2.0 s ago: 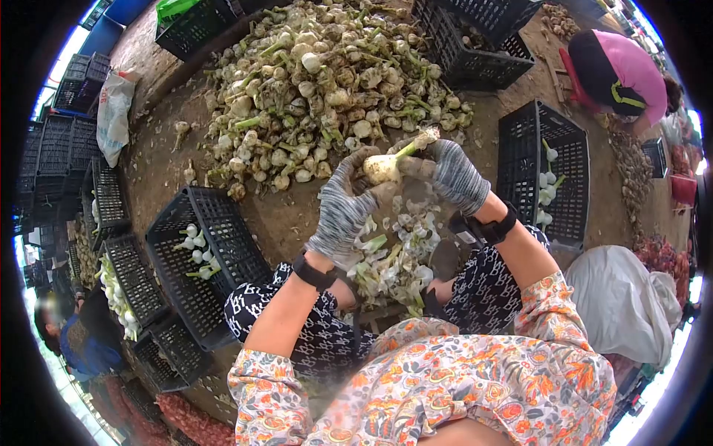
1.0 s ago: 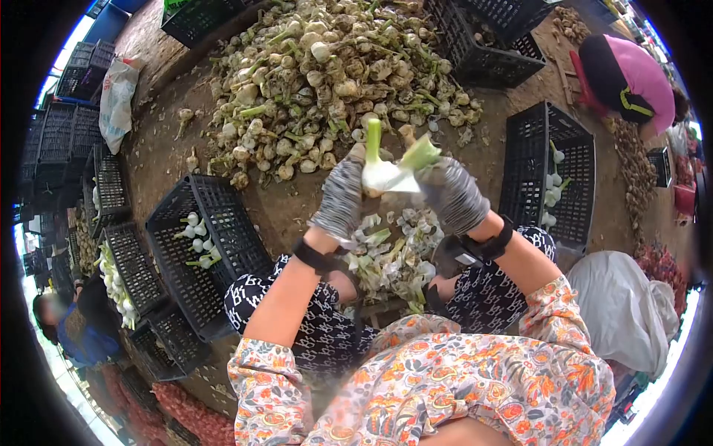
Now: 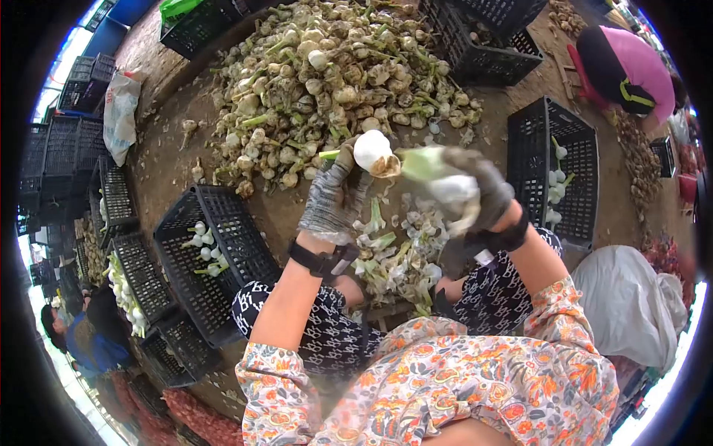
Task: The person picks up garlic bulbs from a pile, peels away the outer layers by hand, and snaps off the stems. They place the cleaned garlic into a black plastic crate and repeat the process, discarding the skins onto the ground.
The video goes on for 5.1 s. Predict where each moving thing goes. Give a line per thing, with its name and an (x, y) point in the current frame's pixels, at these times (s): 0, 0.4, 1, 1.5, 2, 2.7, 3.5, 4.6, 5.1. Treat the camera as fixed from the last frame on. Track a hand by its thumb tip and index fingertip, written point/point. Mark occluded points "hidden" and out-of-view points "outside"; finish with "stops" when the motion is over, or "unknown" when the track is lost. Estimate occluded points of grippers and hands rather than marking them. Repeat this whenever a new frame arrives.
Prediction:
garlic bulb with green stem: (373, 152) (376, 156) (421, 181) hidden hidden hidden hidden hidden hidden
garlic bulb with green stem: hidden hidden hidden hidden (367, 77) (378, 159) (381, 156) (377, 157) (383, 170)
left hand: (347, 151)/(363, 144) (353, 156)/(365, 157) (409, 191)/(402, 172) (378, 173)/(374, 161) (334, 153)/(325, 144) (392, 184)/(370, 137) (358, 156)/(380, 141) (375, 147)/(361, 135) (385, 169)/(389, 157)
right hand: (442, 151)/(424, 158) (411, 184)/(420, 158) (442, 168)/(425, 167) (437, 97)/(428, 97) (345, 94)/(355, 88) (394, 143)/(394, 143) (407, 149)/(404, 140) (420, 167)/(412, 161) (425, 148)/(417, 148)

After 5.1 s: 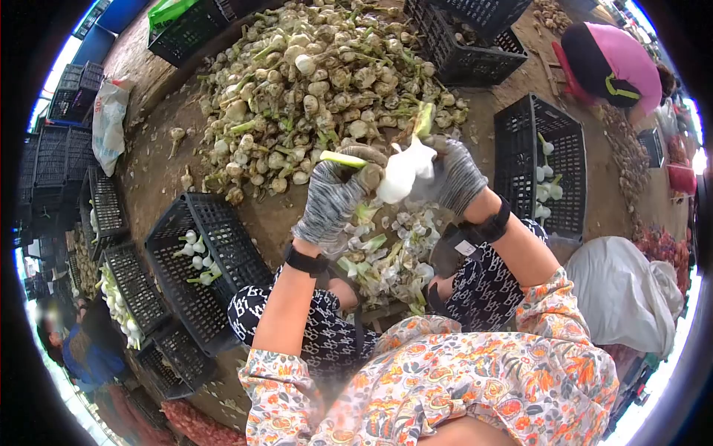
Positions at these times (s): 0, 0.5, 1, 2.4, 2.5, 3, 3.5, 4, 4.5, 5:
garlic bulb with green stem: (373, 171) (351, 151) (374, 169) hidden hidden hidden hidden hidden hidden hidden
garlic bulb with green stem: hidden hidden hidden hidden hidden hidden hidden (364, 165) (378, 166) (383, 163)
left hand: (375, 169)/(379, 158) (320, 148)/(334, 149) (348, 159)/(353, 165) (409, 222)/(411, 211) (399, 216)/(400, 205) (346, 181)/(339, 170) (308, 168)/(298, 159) (329, 175)/(318, 164) (384, 187)/(366, 156) (386, 182)/(370, 151)
right hand: (414, 148)/(405, 149) (479, 168)/(443, 153) (397, 173)/(398, 155) (399, 169)/(401, 166) (383, 172)/(388, 171) (385, 173)/(384, 163) (362, 163)/(361, 158) (375, 157)/(375, 159) (394, 152)/(390, 147) (408, 149)/(401, 149)

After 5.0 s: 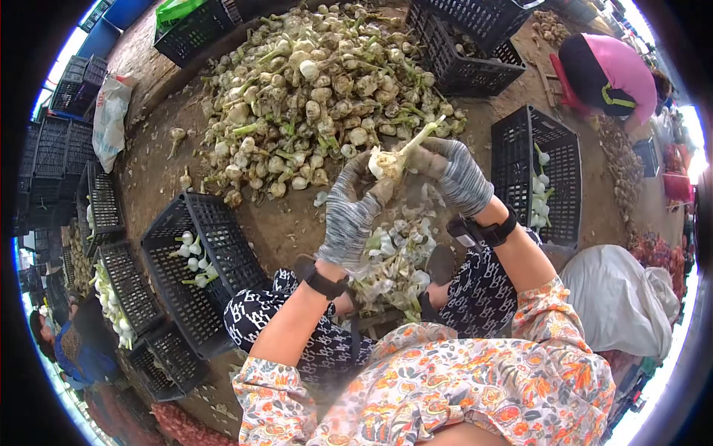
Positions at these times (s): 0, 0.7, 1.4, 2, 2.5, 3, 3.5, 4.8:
garlic bulb with green stem: (387, 166) (390, 163) (374, 190) (381, 171) (376, 160) (378, 162) (267, 190) hidden
left hand: (389, 184)/(374, 155) (404, 190)/(376, 145) (355, 159)/(381, 181) (362, 160)/(385, 157) (374, 174)/(375, 154) (363, 169)/(368, 155) (257, 190)/(268, 185) (356, 189)/(344, 156)
right hand: (412, 153)/(404, 153) (408, 152)/(403, 151) (397, 198)/(392, 182) (419, 160)/(399, 155) (404, 185)/(399, 172) (422, 152)/(409, 159) (396, 217)/(394, 206) (369, 165)/(369, 152)

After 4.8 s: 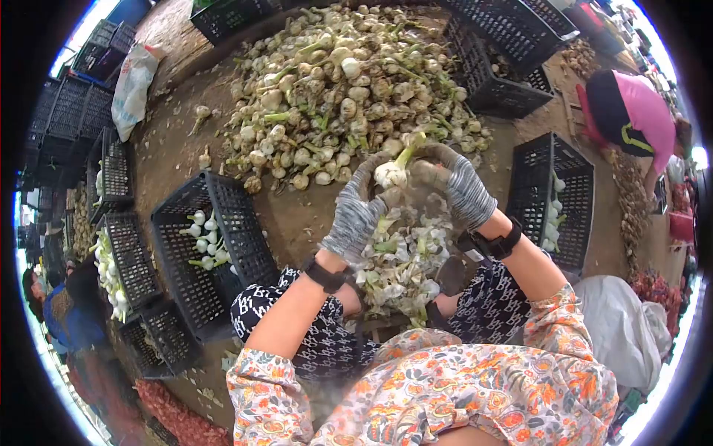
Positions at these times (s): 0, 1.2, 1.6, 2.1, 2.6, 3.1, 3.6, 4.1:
garlic bulb with green stem: (391, 175) (397, 199) (417, 184) (418, 171) (419, 175) (411, 180) (422, 184) (419, 179)
left hand: (400, 192)/(389, 158) (377, 172)/(392, 192) (422, 187)/(418, 165) (420, 183)/(409, 159) (406, 178)/(404, 159) (398, 172)/(395, 164) (413, 185)/(413, 173) (412, 191)/(415, 175)
right hand: (416, 171)/(413, 159) (426, 201)/(414, 193) (448, 172)/(435, 165) (436, 180)/(437, 161) (466, 166)/(456, 158) (433, 180)/(440, 161) (439, 171)/(433, 173) (438, 184)/(437, 176)

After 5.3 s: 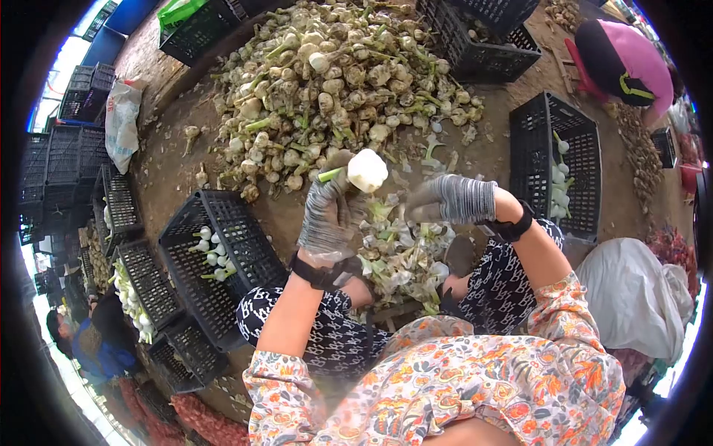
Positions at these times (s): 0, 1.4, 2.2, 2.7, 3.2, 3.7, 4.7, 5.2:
garlic bulb with green stem: hidden (332, 187) (366, 182) (369, 196) (390, 169) (381, 182) (374, 176) (376, 183)
left hand: (345, 175)/(351, 156) (346, 201)/(318, 169) (380, 201)/(370, 169) (350, 172)/(362, 180) (381, 177)/(370, 159) (363, 174)/(360, 166) (360, 184)/(373, 176) (353, 173)/(359, 177)
right hand: (417, 208)/(410, 205) (366, 177)/(354, 168) (393, 181)/(387, 172) (396, 211)/(394, 201) (391, 188)/(390, 158) (405, 180)/(403, 176) (398, 191)/(404, 171) (409, 161)/(402, 163)

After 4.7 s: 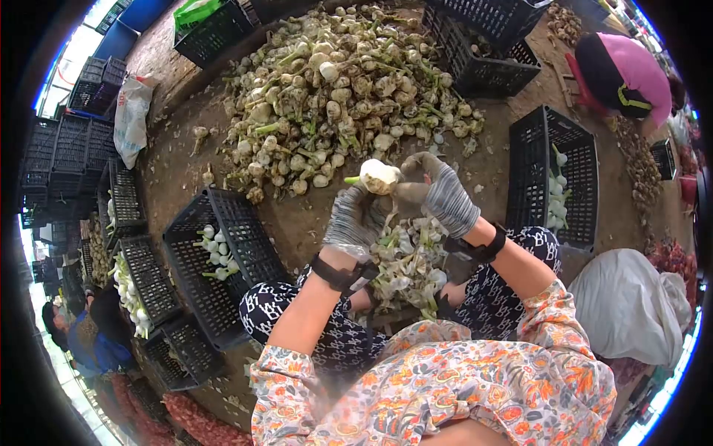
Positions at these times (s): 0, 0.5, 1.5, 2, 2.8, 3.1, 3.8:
garlic bulb with green stem: (379, 176) (380, 183) (373, 170) (464, 161) hidden hidden hidden
left hand: (365, 183)/(378, 177) (359, 173)/(365, 177) (350, 168)/(358, 167) (395, 188)/(397, 196) (367, 190)/(356, 179) (375, 195)/(348, 173) (392, 201)/(369, 161)
right hand: (400, 189)/(406, 171) (411, 162)/(405, 165) (421, 177)/(419, 166) (479, 157)/(462, 155) (385, 152)/(388, 152) (374, 173)/(371, 173) (400, 175)/(396, 169)

